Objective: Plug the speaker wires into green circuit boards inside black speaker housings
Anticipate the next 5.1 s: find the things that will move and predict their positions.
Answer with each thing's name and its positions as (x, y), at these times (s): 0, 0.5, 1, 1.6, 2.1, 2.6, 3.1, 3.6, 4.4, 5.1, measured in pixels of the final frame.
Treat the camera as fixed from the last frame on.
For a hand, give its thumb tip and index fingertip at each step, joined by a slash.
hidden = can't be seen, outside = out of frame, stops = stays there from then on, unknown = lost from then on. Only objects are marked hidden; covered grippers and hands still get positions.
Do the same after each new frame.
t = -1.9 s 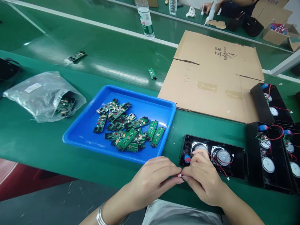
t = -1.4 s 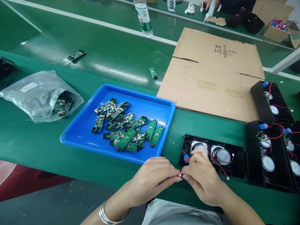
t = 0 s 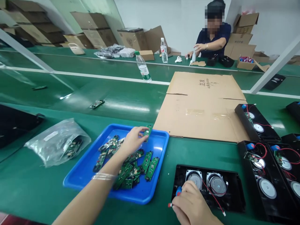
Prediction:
small green circuit board: (148, 132) (148, 150) stops
red battery wire with connector: (170, 205) (172, 207) (170, 211) (173, 208) (178, 206) (174, 219) outside (177, 213) (180, 218) (178, 218)
left hand: (147, 134)/(148, 130) (174, 206)/(167, 223) (169, 211)/outside (174, 207)/outside (177, 207)/outside (172, 217)/outside outside (178, 207)/outside (181, 220)/outside (178, 221)/(184, 211)
right hand: (176, 204)/(173, 211) (174, 207)/(170, 213) (172, 212)/(173, 220) (172, 209)/(175, 224) (177, 209)/(187, 222) (175, 217)/outside outside (176, 216)/outside (179, 218)/outside (179, 216)/outside

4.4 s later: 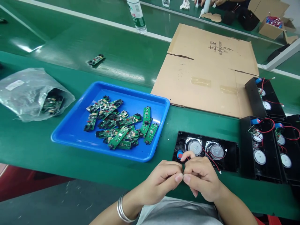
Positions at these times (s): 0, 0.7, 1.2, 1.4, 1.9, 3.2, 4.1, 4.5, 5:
red battery wire with connector: (183, 174) (181, 174) (179, 178) (179, 176) (177, 175) (181, 171) (172, 175) (174, 171) (172, 172)
left hand: (186, 176)/(170, 190) (181, 176)/(187, 170) (177, 180)/(175, 182) (176, 175)/(176, 178) (183, 183)/(175, 180) (183, 170)/(168, 184) (177, 181)/(174, 174) (175, 171)/(166, 178) (167, 173)/(167, 176)
right hand: (184, 175)/(192, 189) (183, 173)/(185, 186) (182, 175)/(181, 187) (182, 174)/(182, 186) (182, 174)/(179, 184) (183, 173)/(188, 184) (177, 174)/(172, 180) (179, 168)/(174, 174) (175, 171)/(173, 175)

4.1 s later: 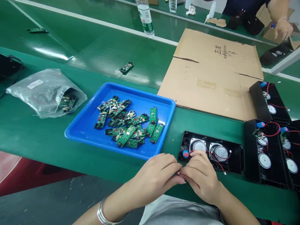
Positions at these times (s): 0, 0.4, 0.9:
left hand: (184, 179)/(180, 173) (182, 169)/(172, 176) (175, 171)/(173, 175)

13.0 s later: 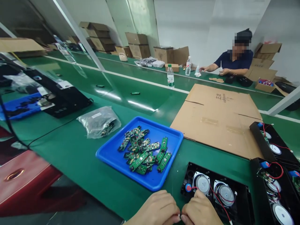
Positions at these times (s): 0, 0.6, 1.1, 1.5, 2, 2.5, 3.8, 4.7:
red battery wire with connector: (180, 216) (183, 215) (183, 215) (183, 215) (215, 218) (229, 207) (223, 206) (218, 200)
black tweezers: hidden hidden (169, 166) (174, 150) (240, 216) (233, 219) (233, 208) (223, 215)
left hand: (178, 216)/(177, 223) (170, 204)/(174, 201) (168, 192)/(169, 176) (168, 197)/(173, 189) (220, 212)/(229, 213) (219, 207)/outside (213, 208)/outside (211, 207)/outside
right hand: (185, 213)/(185, 221) (180, 189)/(174, 195) (178, 155)/(171, 156) (180, 151)/(178, 155) (237, 218)/(228, 213) (226, 217)/(217, 210) (225, 204)/(214, 198) (214, 208)/(212, 224)

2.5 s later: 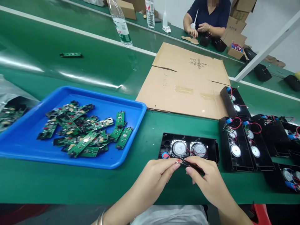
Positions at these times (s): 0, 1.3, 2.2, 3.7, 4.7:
red battery wire with connector: (179, 161) (174, 161) (170, 157) (170, 156) (168, 155)
black tweezers: (193, 166) (193, 158) (183, 166) (181, 166) (181, 166)
left hand: (179, 162)/(180, 176) (172, 165)/(174, 182) (171, 164)/(166, 181) (172, 163)/(166, 180) (170, 163)/(169, 180)
right hand: (186, 167)/(180, 164) (185, 158)/(177, 156) (174, 164)/(172, 177) (173, 165)/(173, 175) (171, 164)/(170, 177)

